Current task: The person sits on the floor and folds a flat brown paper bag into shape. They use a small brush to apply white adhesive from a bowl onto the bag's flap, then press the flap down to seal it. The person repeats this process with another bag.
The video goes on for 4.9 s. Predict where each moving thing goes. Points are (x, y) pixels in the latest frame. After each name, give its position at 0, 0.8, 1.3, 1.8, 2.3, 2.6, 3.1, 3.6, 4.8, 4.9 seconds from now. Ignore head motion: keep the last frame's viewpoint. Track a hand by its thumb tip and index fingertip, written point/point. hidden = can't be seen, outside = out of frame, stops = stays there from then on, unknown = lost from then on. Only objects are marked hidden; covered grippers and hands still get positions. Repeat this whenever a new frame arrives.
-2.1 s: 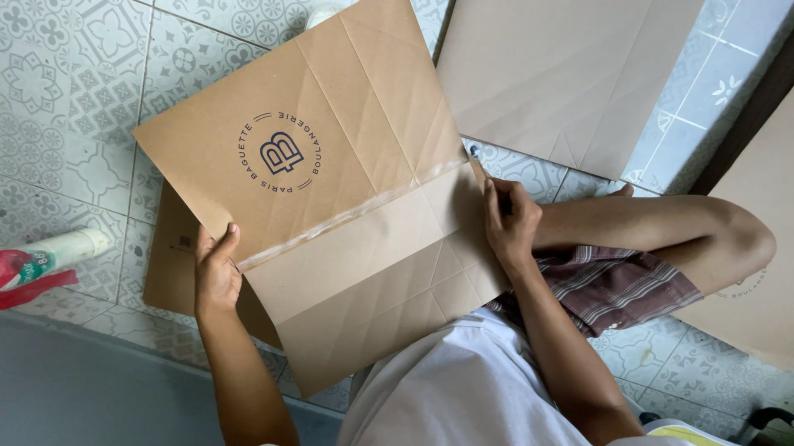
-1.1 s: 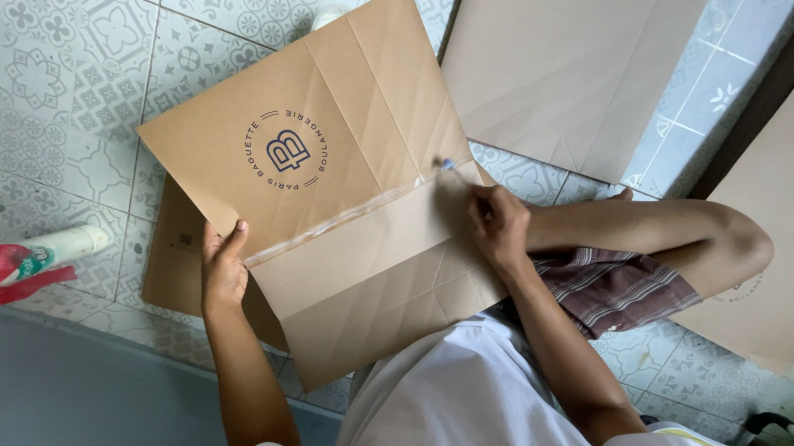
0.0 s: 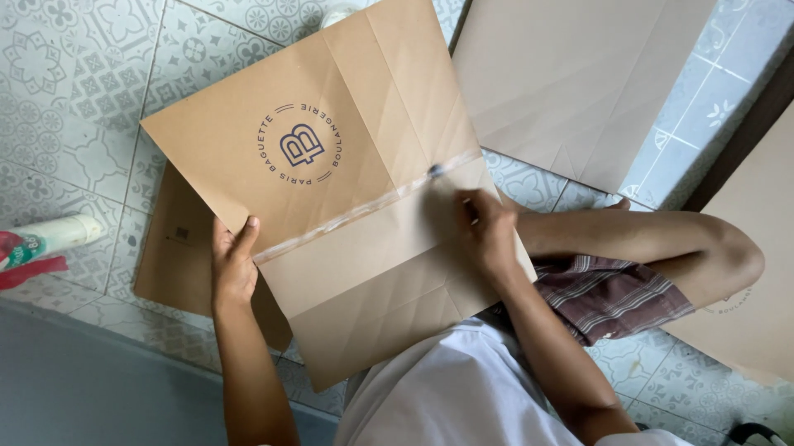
brown paper bag with logo: (350, 192) (353, 197) (376, 161) (431, 139) (427, 138) (428, 137) (413, 150) (382, 166) (386, 163) (408, 152)
small blue-tipped glue brush: (449, 186) (472, 176) (513, 158) (413, 196) (392, 205) (420, 183) (411, 187) (432, 183) (543, 143) (577, 131)
left hand: (258, 217)/(234, 193) (257, 216)/(235, 191) (292, 191)/(267, 170) (354, 165)/(332, 149) (354, 162)/(331, 148) (351, 165)/(332, 150) (318, 158)/(294, 135) (280, 186)/(257, 155) (290, 166)/(265, 134) (313, 140)/(288, 111)
right hand: (458, 203)/(457, 198) (481, 194)/(480, 192) (525, 177)/(524, 177) (425, 215)/(422, 213) (407, 225)/(403, 221) (435, 206)/(432, 198) (428, 202)/(424, 200) (445, 204)/(442, 198) (549, 154)/(538, 164) (579, 142)/(568, 154)

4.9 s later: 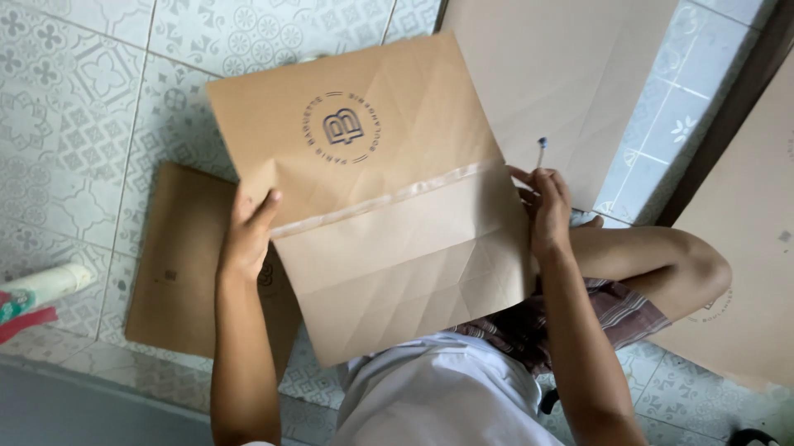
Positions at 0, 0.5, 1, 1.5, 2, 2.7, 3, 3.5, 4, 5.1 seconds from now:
brown paper bag with logo: (376, 192) (529, 97) (526, 86) (525, 79) (530, 87) (549, 74) (548, 63) (554, 65) (551, 57) (548, 54)
small blue-tipped glue brush: (540, 157) (671, 120) (578, 88) (342, 85) (340, 95) stops
left hand: (283, 187)/(258, 159) (452, 46)/(444, 9) (426, 94)/(422, 61) (408, 116)/(415, 114) (409, 129)/(434, 116) (412, 126)/(439, 113) (430, 112)/(407, 126) (454, 106)/(481, 52) (481, 107)/(488, 76) (484, 107)/(483, 74)
right hand: (540, 170)/(531, 182) (668, 134)/(655, 143) (581, 102)/(575, 108) (352, 80)/(354, 88) (552, 106)/(543, 90) (615, 202)/(611, 173) (609, 163)/(613, 166) (552, 159)/(538, 132) (536, 159)/(533, 125) (543, 157)/(561, 112)

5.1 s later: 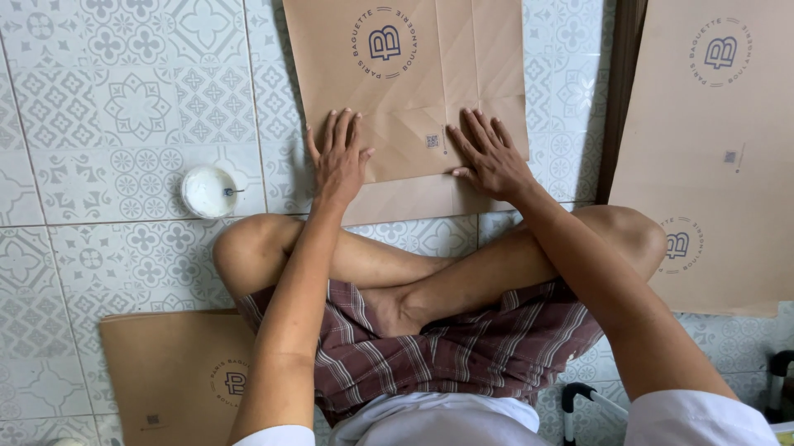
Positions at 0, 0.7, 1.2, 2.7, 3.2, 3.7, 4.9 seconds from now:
left hand: (373, 148)/(359, 118) (342, 131)/(321, 106) (319, 128)/(304, 118) (314, 123)/(308, 120) stops
right hand: (448, 175)/(448, 125) (498, 113)/(518, 87) (508, 100)/(528, 83) (431, 140)/(439, 102) (441, 141)/(443, 102) (350, 172)/(348, 128) (455, 133)/(456, 91)

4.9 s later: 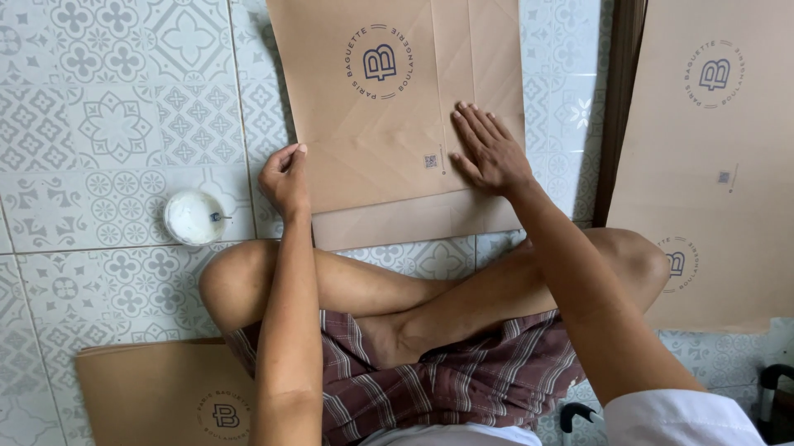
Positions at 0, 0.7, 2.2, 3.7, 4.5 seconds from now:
left hand: (303, 147)/(297, 143) (305, 147)/(298, 141) (379, 174)/(356, 137) (325, 173)/(312, 168) (333, 175)/(303, 153)
right hand: (452, 157)/(453, 114) (526, 114)/(535, 102) (431, 163)/(442, 118) (481, 191)/(482, 207) (501, 139)/(516, 116)

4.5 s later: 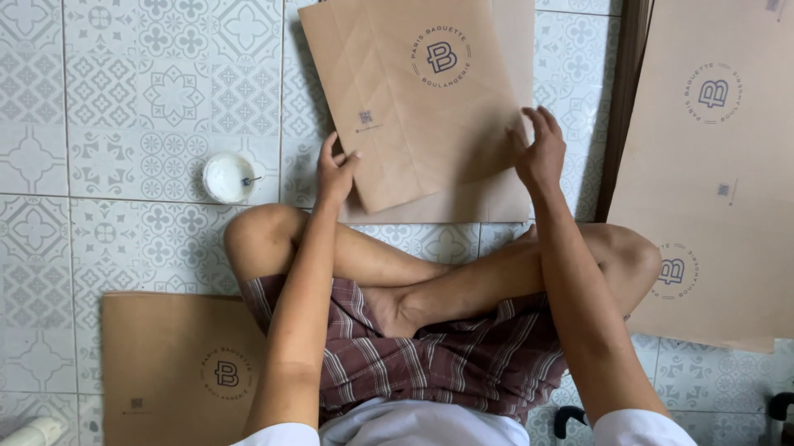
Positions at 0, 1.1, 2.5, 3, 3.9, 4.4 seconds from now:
brown paper bag with logo: (417, 89) (120, 316) (165, 411) (162, 408) (170, 407) (170, 407)
left hand: (357, 153)/(333, 133) (16, 392)/outside outside outside (329, 200)/(329, 184) (345, 171)/(327, 154)
right hand: (511, 129)/(525, 109) (289, 294)/(292, 277) (185, 321)/(195, 292) (198, 325)/(187, 298) (446, 170)/(457, 163) (510, 177)/(530, 169)

